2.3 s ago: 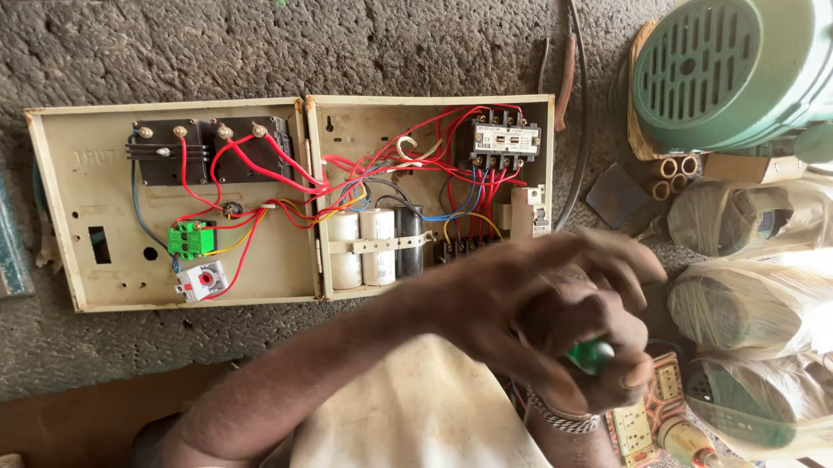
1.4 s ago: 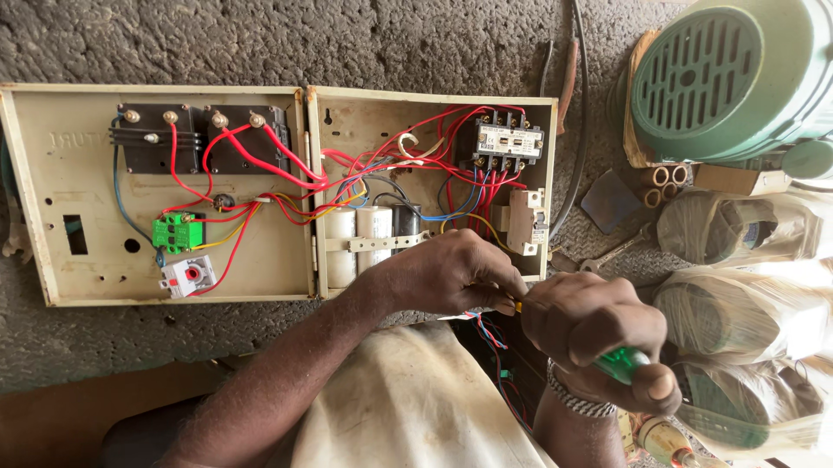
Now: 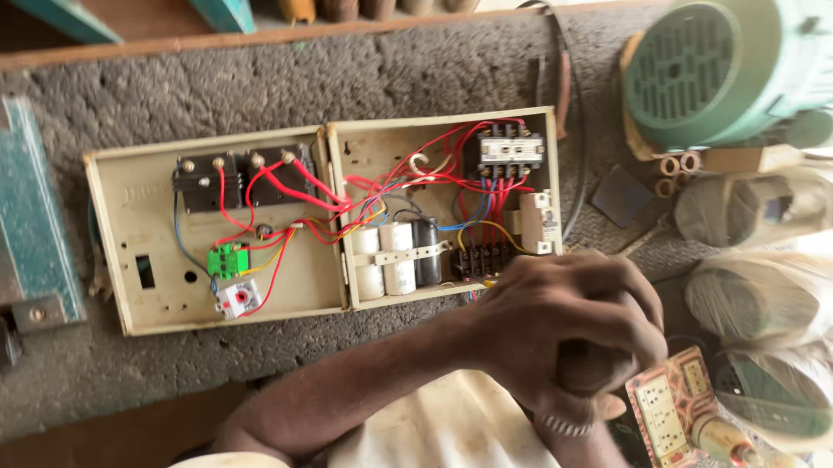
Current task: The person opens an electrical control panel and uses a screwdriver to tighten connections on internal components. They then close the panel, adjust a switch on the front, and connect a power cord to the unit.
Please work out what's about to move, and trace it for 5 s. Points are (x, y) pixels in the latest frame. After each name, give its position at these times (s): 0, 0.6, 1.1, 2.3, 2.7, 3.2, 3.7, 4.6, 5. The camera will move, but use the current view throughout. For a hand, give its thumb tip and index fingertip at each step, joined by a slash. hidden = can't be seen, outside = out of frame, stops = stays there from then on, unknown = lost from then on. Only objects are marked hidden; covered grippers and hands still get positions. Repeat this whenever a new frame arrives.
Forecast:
cream control panel with hinged metered door: (219, 231) (219, 231) (219, 231) (219, 231) (208, 219) (142, 242) outside (364, 208) (358, 212)
left hand: (607, 401)/(648, 359) (620, 373)/(603, 345) (618, 393)/(600, 366) (127, 332)/(84, 331) (82, 300)/(94, 286) outside outside (493, 298)/(513, 245) (484, 291)/(492, 243)
right hand: (566, 343)/(532, 340) (583, 378)/(534, 357) (513, 348)/(473, 324) (579, 226)/(597, 208) (572, 223)/(582, 199) (548, 233)/(539, 209) (472, 229)/(465, 201) (507, 221)/(486, 196) (508, 217)/(477, 198)

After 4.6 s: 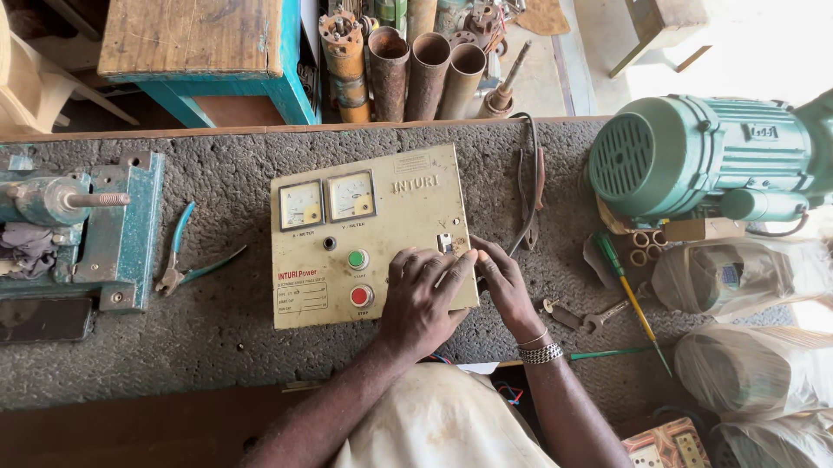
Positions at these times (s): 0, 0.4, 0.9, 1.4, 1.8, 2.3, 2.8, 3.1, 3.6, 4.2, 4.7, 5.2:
cream control panel with hinged metered door: (372, 237) (370, 241) (373, 239) (369, 236) (369, 232) (365, 238) (370, 231) (370, 231) (202, 214) (169, 239) stops
left hand: (467, 309)/(470, 251) (465, 312)/(467, 266) (447, 274)/(452, 262) (438, 258)/(440, 255) (440, 257)/(439, 253) (438, 256)/(438, 251) (418, 260)/(415, 237) (456, 337)/(470, 271) (297, 291)/(278, 270) (412, 256)/(414, 229) (426, 232)/(453, 221) (425, 258)/(432, 235)
right hand: (481, 253)/(468, 239) (481, 250)/(462, 241) (465, 257)/(466, 226) (462, 259)/(456, 227) (454, 265)/(456, 228) (456, 265)/(457, 230) (467, 292)/(486, 231) (449, 295)/(485, 214) (465, 261)/(462, 229) (456, 283)/(462, 257) (438, 288)/(460, 254) (443, 269)/(460, 262)

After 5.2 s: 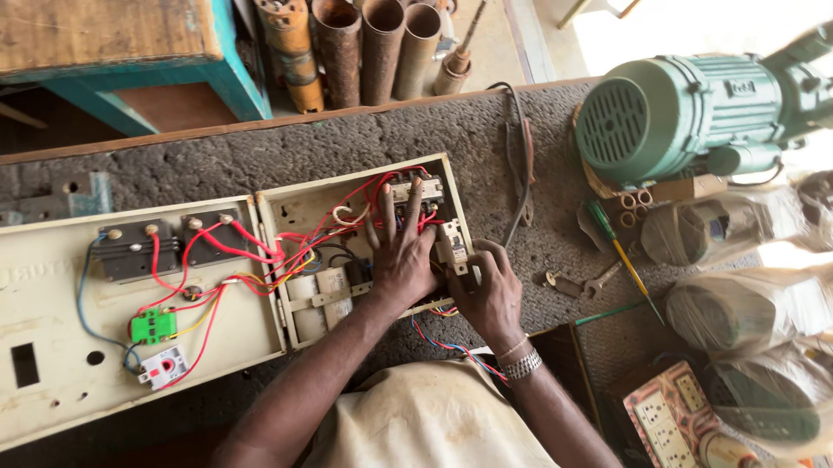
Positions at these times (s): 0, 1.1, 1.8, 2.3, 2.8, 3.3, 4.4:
green-handled screwdriver with yellow shaft: (622, 254) (622, 254) (622, 254) (622, 254) (625, 247) (668, 260) (540, 235)
left hand: (428, 260)/(432, 234) (449, 268)/(431, 235) (450, 269)/(428, 240) (444, 275)/(431, 235) (448, 276)/(435, 233) (450, 288)/(429, 233) (454, 286)/(423, 241)
right hand: (452, 271)/(470, 261) (449, 265)/(463, 232) (448, 265)/(460, 235) (492, 286)/(494, 263) (608, 234)/(620, 212) (704, 268)/(683, 250) (591, 234)/(550, 235)

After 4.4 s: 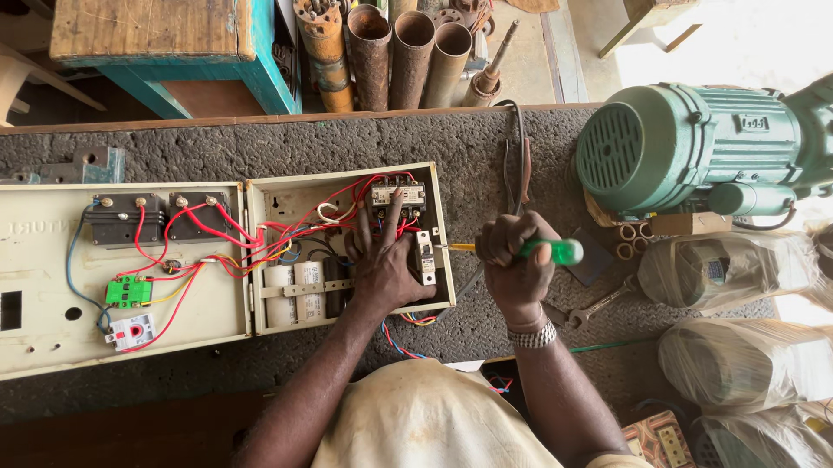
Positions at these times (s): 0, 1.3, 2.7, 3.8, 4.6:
green-handled screwdriver with yellow shaft: (508, 250) (527, 251) stops
cream control panel with hinged metered door: (115, 276) (92, 263) (347, 250) stops
left hand: (434, 294)/(410, 246) (50, 342)/(19, 352) (419, 327)/(421, 299) (426, 325)/(418, 296) (418, 293)/(407, 217)
right hand: (551, 253)/(518, 251) (484, 232)/(494, 210) (449, 304)/(454, 259) (426, 153)/(421, 170) (465, 163)/(463, 186)

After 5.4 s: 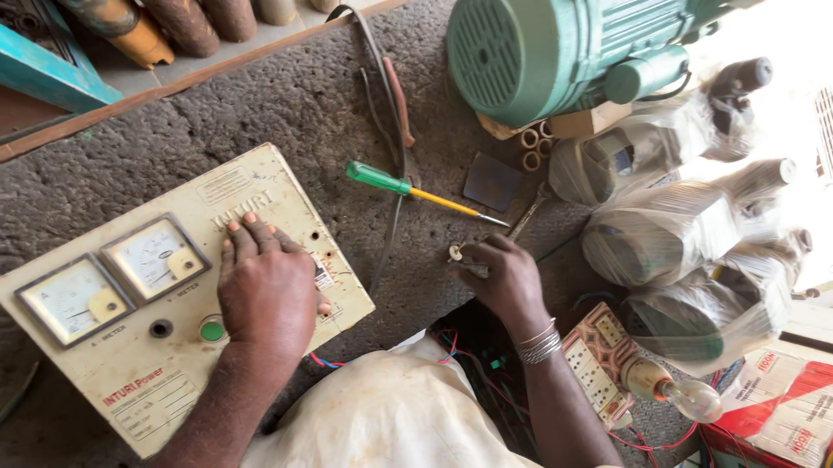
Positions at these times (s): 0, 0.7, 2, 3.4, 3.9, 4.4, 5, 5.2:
small metal thumb screw: (457, 252) (444, 248) (343, 235) (333, 242) stops
left hand: (313, 290)/(266, 225) (333, 299)/(286, 232) (301, 273)/(294, 232) (309, 276)/(293, 229) (313, 272)/(292, 227) (324, 280)/(292, 227) (307, 272)/(292, 228) (306, 270)/(291, 228)
right hand: (458, 272)/(464, 252) (441, 252)/(435, 239) (337, 236)/(336, 223) (339, 249)/(335, 240) (342, 247)/(335, 241) (341, 251)/(334, 243) (326, 252)/(344, 249) (320, 247)/(348, 248)

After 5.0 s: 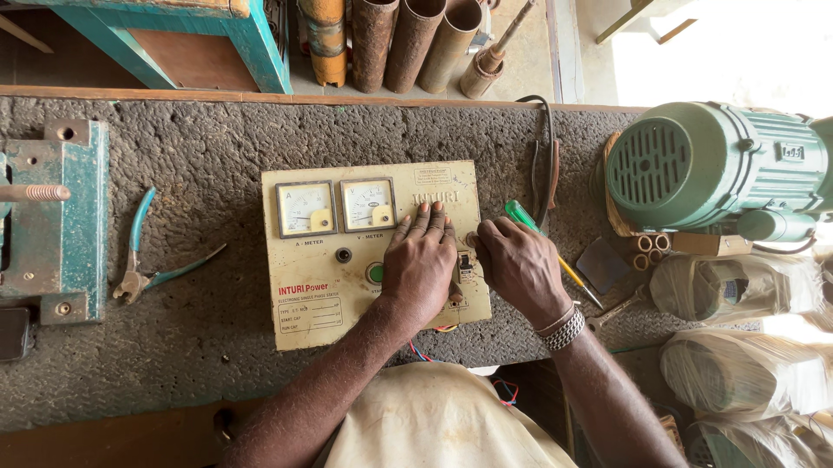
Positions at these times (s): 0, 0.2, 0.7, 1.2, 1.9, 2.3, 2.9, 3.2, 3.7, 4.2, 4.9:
left hand: (440, 257)/(443, 217) (440, 255)/(443, 218) (440, 256)/(442, 217) (440, 260)/(443, 216) (442, 265)/(442, 216) (432, 254)/(441, 217) (447, 278)/(442, 211) (449, 290)/(444, 210) (449, 289)/(446, 211) (441, 286)/(435, 208) (448, 292)/(438, 210)
right hand: (473, 242)/(489, 244) (469, 236)/(491, 245) (471, 244)/(486, 241) (468, 244)/(488, 237) (472, 239)/(487, 237) (466, 240)/(491, 236) (475, 237)/(480, 230) (457, 232)/(483, 235) stops

